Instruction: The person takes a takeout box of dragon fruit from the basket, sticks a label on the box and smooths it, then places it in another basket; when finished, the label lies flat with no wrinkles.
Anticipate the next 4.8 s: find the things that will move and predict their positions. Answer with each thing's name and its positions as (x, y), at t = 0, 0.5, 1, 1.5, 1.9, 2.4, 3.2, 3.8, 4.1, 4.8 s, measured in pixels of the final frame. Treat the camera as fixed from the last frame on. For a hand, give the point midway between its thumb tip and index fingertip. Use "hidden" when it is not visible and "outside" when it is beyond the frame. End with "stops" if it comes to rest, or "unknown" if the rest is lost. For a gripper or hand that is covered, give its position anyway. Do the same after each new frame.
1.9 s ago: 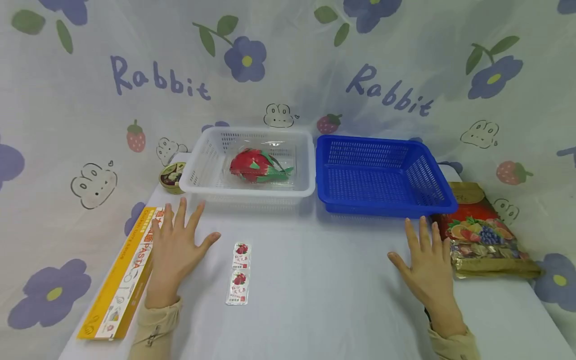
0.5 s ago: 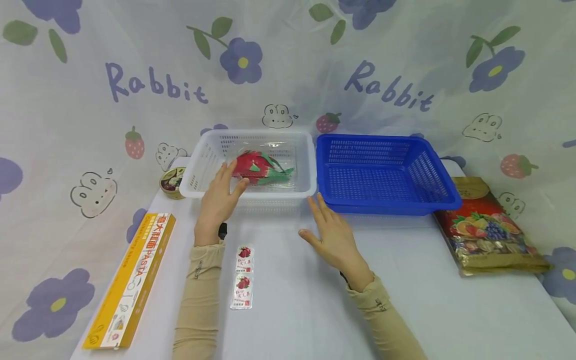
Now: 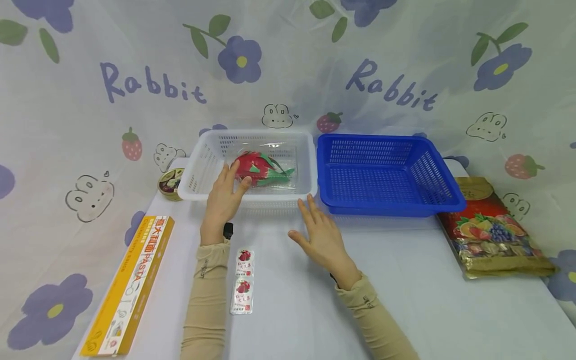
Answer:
clear plastic box of dragon fruit: (263, 166) (263, 166) (263, 166) (263, 166) (263, 166) (263, 165) (262, 163) (256, 164) (252, 156) (249, 158)
left hand: (237, 167) (234, 163) (231, 161) (232, 160) (237, 171) (232, 174) (238, 164) (230, 161) (221, 159) (216, 168)
right hand: (289, 216) (279, 207) (278, 207) (279, 207) (278, 206) (278, 208) (278, 208) (277, 209) (276, 208) (279, 203)

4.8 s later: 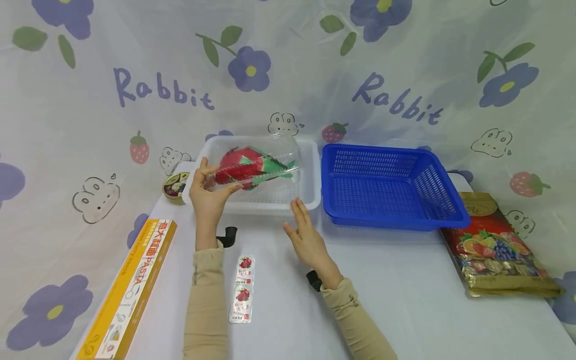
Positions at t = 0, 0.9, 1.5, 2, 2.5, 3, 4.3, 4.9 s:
clear plastic box of dragon fruit: (255, 166) (265, 180) (275, 196) (289, 210) (304, 231) (314, 242) (323, 267) (320, 273)
left hand: (223, 175) (229, 195) (238, 214) (255, 233) (274, 262) (285, 272) (289, 281) (291, 289)
right hand: (283, 212) (304, 206) (324, 210) (341, 212) (354, 218) (360, 238) (357, 269) (356, 274)

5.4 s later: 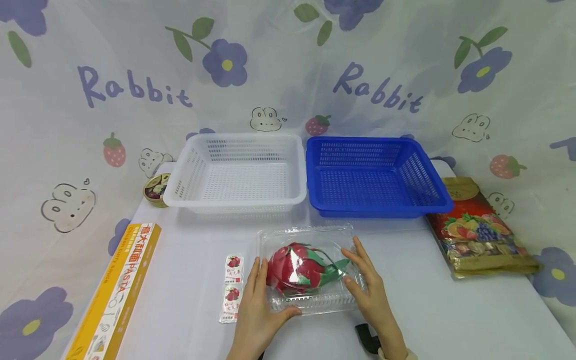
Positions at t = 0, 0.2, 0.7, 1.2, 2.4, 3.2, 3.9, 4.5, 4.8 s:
label backing strip with dragon fruit sticker: (232, 287) (232, 287) (232, 287) (232, 287) (232, 280) (262, 272) (294, 281) (310, 286) (313, 288)
dragon fruit label sticker: (234, 268) (234, 268) (234, 268) (234, 268) (236, 261) (270, 251) (305, 259) (321, 264) (323, 265)
left hand: (278, 286) (277, 288) (268, 297) (225, 285) (224, 300) (254, 286) (287, 296) (304, 301) (308, 303)
right hand: (340, 267) (339, 266) (341, 268) (341, 268) (340, 267) (343, 269) (310, 291) (330, 281) (327, 280)

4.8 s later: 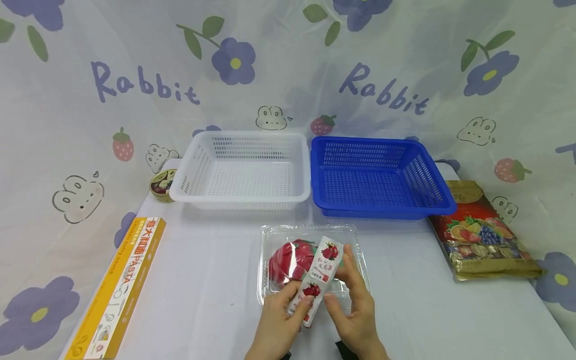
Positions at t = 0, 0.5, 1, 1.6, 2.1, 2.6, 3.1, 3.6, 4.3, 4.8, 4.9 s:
label backing strip with dragon fruit sticker: (317, 282) (312, 294) (310, 299) (312, 305) (314, 303) (303, 308) (293, 306) (224, 281) (208, 285) stops
dragon fruit label sticker: (327, 260) (313, 271) (307, 280) (305, 279) (307, 284) (319, 280) (320, 277) (319, 264) (325, 251) (321, 250) (319, 250)
left hand: (311, 299) (315, 303) (313, 310) (311, 318) (313, 319) (298, 321) (290, 318) (221, 286) (191, 287) (250, 260) (269, 261)
right hand: (330, 277) (311, 287) (307, 294) (305, 296) (311, 290) (328, 281) (330, 280) (333, 281) (334, 271) (322, 274) (318, 275)

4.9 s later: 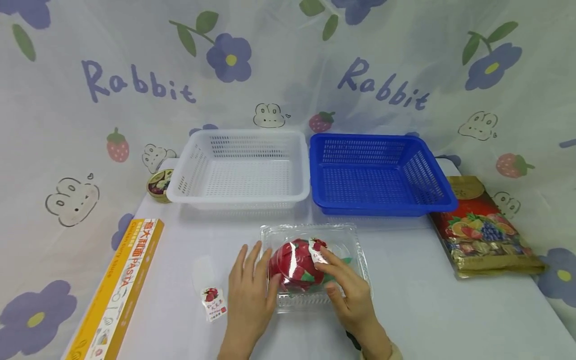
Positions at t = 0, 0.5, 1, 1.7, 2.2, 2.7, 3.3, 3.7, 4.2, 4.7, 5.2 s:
left hand: (268, 262) (303, 275) (307, 277) (308, 295) (308, 295) (308, 294) (312, 271) (309, 265) (305, 259) (302, 263) (276, 260)
right hand: (317, 277) (309, 283) (308, 283) (309, 275) (310, 270) (318, 265) (324, 263) (312, 262) (310, 255) (320, 258) (342, 259)

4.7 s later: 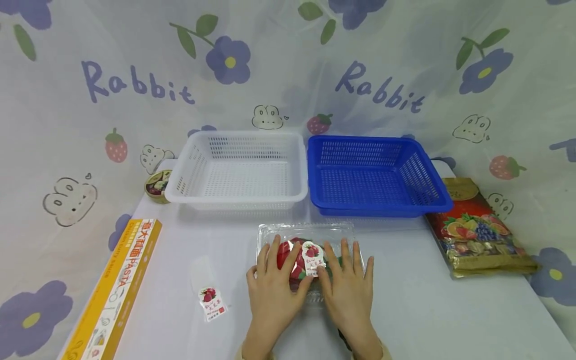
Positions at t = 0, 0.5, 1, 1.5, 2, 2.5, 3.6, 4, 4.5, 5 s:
clear plastic box of dragon fruit: (309, 265) (309, 265) (307, 264) (306, 255) (316, 244) (336, 233) (374, 186) (378, 173) (370, 170) (361, 169)
dragon fruit label sticker: (313, 258) (313, 258) (313, 257) (309, 248) (318, 236) (339, 223) (386, 175) (390, 161) (376, 156) (364, 157)
left hand: (300, 262) (275, 260) (273, 261) (270, 255) (277, 238) (298, 225) (316, 201) (330, 208) (336, 212) (333, 212)
right hand: (318, 258) (340, 258) (339, 264) (335, 276) (338, 276) (363, 267) (403, 220) (407, 203) (396, 195) (387, 193)

